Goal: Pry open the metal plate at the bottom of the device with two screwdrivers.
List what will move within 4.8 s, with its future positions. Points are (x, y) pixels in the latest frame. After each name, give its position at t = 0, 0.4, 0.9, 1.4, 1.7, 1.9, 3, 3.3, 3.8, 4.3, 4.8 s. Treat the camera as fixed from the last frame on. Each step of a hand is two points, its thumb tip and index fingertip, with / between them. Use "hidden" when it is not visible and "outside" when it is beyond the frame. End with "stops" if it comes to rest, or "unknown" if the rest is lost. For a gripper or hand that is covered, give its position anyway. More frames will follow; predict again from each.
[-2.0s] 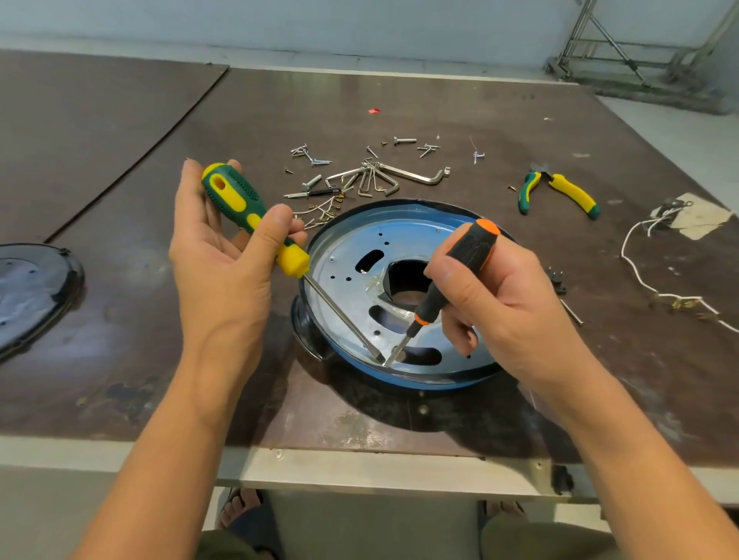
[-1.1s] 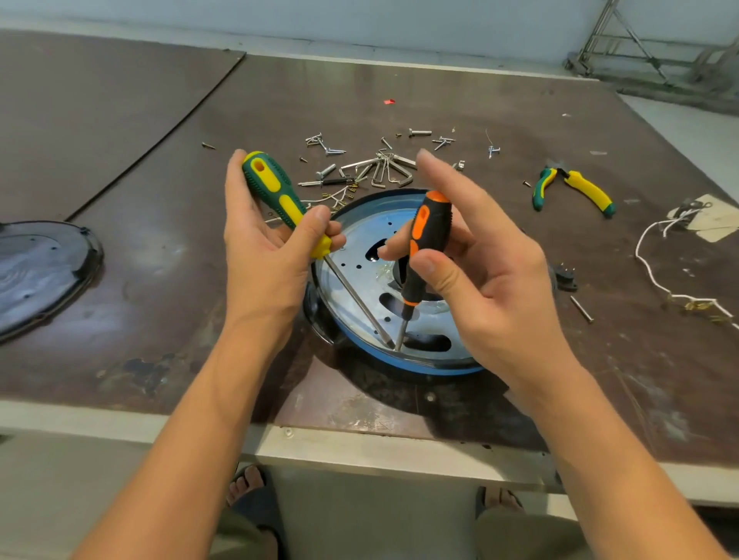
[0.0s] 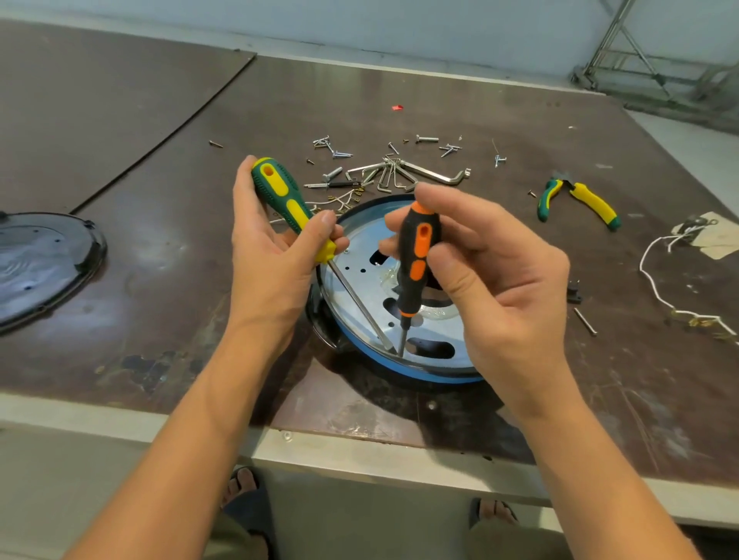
black and orange screwdriver: (413, 277) (416, 278) (436, 276) (432, 281) (431, 284) (432, 278) (424, 282) (426, 275) (424, 276) (428, 280) (436, 284)
left hand: (331, 217)/(261, 157) (329, 214)/(260, 159) (333, 214)/(273, 160) (326, 201)/(259, 144) (318, 203)/(252, 148) (320, 201)/(254, 143) (317, 211)/(260, 163) stops
right hand: (433, 250)/(428, 188) (441, 242)/(434, 195) (455, 233)/(446, 188) (436, 245)/(447, 183) (439, 233)/(435, 200) (447, 233)/(445, 182) (426, 241)/(425, 197) (444, 240)/(440, 189) (430, 243)/(446, 204) (447, 229)/(429, 198) (428, 246)/(443, 197)

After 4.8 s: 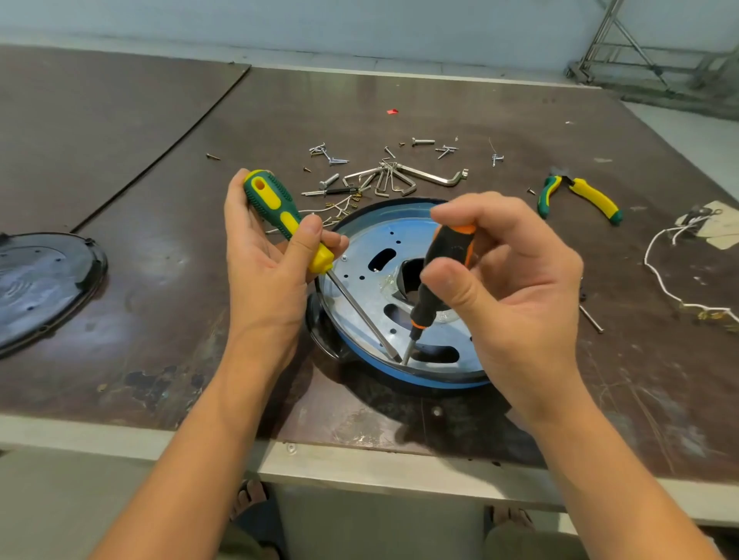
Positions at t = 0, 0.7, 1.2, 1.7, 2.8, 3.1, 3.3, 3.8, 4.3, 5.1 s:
right hand: (423, 251)/(436, 200) (442, 224)/(435, 195) (448, 233)/(450, 184) (451, 228)/(444, 189) (450, 234)/(446, 187) (455, 229)/(450, 197) (455, 219)/(454, 199) (444, 230)/(450, 178) (468, 220)/(447, 187) (464, 213)/(441, 190)

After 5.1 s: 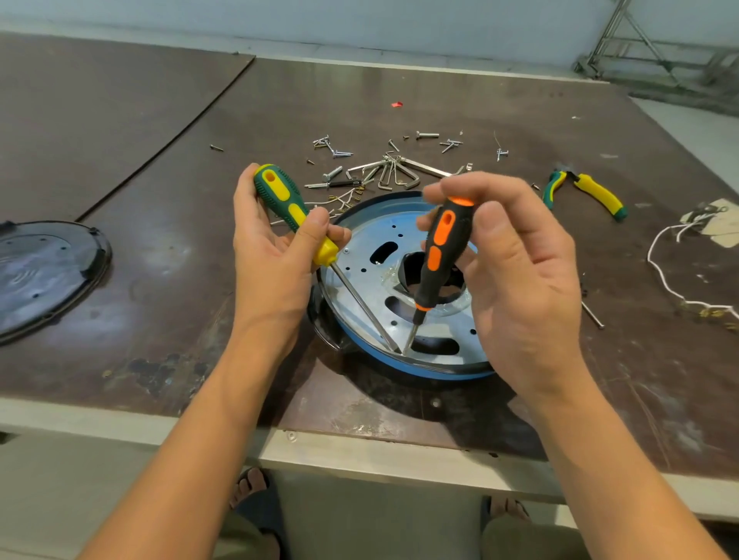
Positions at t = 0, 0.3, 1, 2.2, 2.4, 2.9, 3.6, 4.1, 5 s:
right hand: (466, 204)/(444, 182) (471, 211)/(439, 187) (449, 219)/(446, 182) (434, 226)/(445, 184) (453, 213)/(438, 192) (451, 222)/(451, 187) (462, 226)/(453, 178) (482, 212)/(460, 173) (472, 218)/(460, 173)

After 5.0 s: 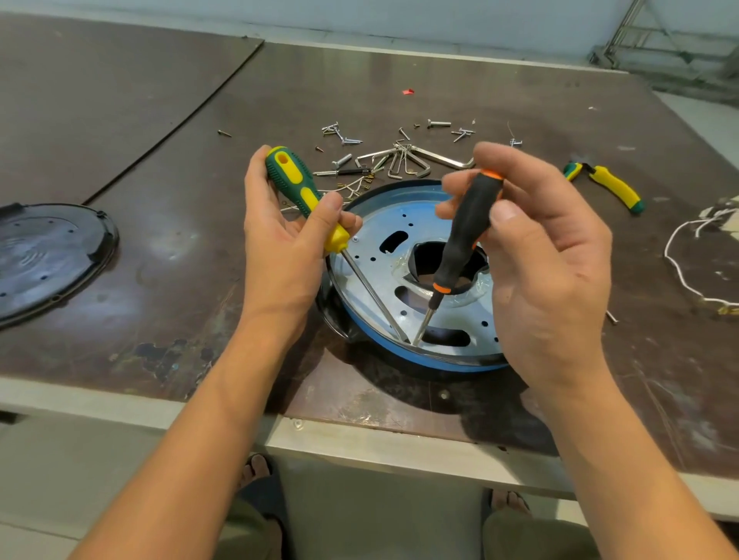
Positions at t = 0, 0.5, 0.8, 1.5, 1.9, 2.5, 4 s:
black and orange screwdriver: (454, 257) (458, 264) (465, 269) (455, 260) stops
right hand: (490, 206)/(479, 158) (466, 208)/(482, 158) (491, 204)/(471, 181) (480, 198)/(476, 162) (470, 198)/(479, 165) (481, 195)/(479, 166) (461, 223)/(475, 156)

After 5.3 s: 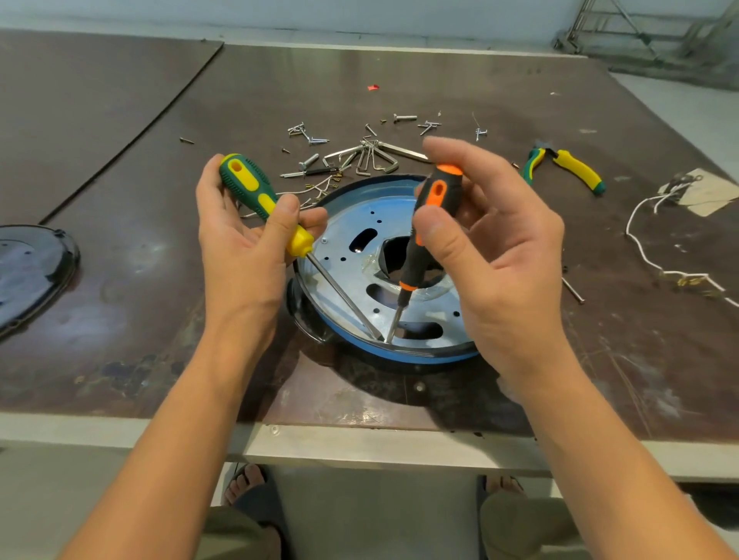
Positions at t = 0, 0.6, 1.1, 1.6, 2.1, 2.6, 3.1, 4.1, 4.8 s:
right hand: (419, 211)/(429, 149) (436, 197)/(435, 155) (456, 196)/(439, 146) (421, 207)/(433, 150) (461, 191)/(433, 160) (435, 202)/(433, 151) (448, 188)/(429, 156) (425, 204)/(425, 159) (434, 203)/(431, 160)

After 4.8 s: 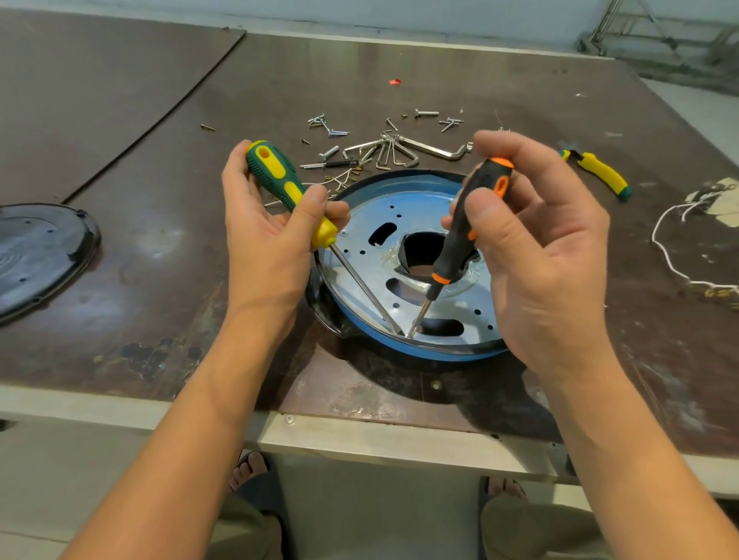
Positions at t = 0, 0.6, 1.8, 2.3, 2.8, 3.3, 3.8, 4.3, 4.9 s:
green and yellow screwdriver: (322, 232) (322, 231) (321, 231) (321, 231) (326, 235) (317, 231) (295, 218) (288, 220) (288, 218)
black and orange screwdriver: (456, 246) (453, 243) (433, 307) (440, 310) (525, 208) (603, 276) (580, 268) (553, 210) (544, 216)
round blue device base with metal plate: (435, 263) (435, 263) (435, 263) (435, 263) (435, 263) (435, 263) (437, 265) (453, 276) (432, 264)
left hand: (318, 189)/(263, 146) (318, 191)/(265, 143) (315, 191)/(258, 144) (314, 188)/(252, 138) (320, 190)/(259, 141) (307, 188)/(257, 151) (280, 176)/(218, 144) (278, 170)/(209, 125) (275, 172)/(207, 122)
right hand: (468, 198)/(466, 154) (464, 196)/(464, 148) (409, 322)/(419, 333) (409, 330)/(409, 331) (502, 218)/(504, 227) (574, 288)/(579, 302) (531, 279)/(537, 246) (537, 227)/(511, 195) (529, 242)/(497, 213)

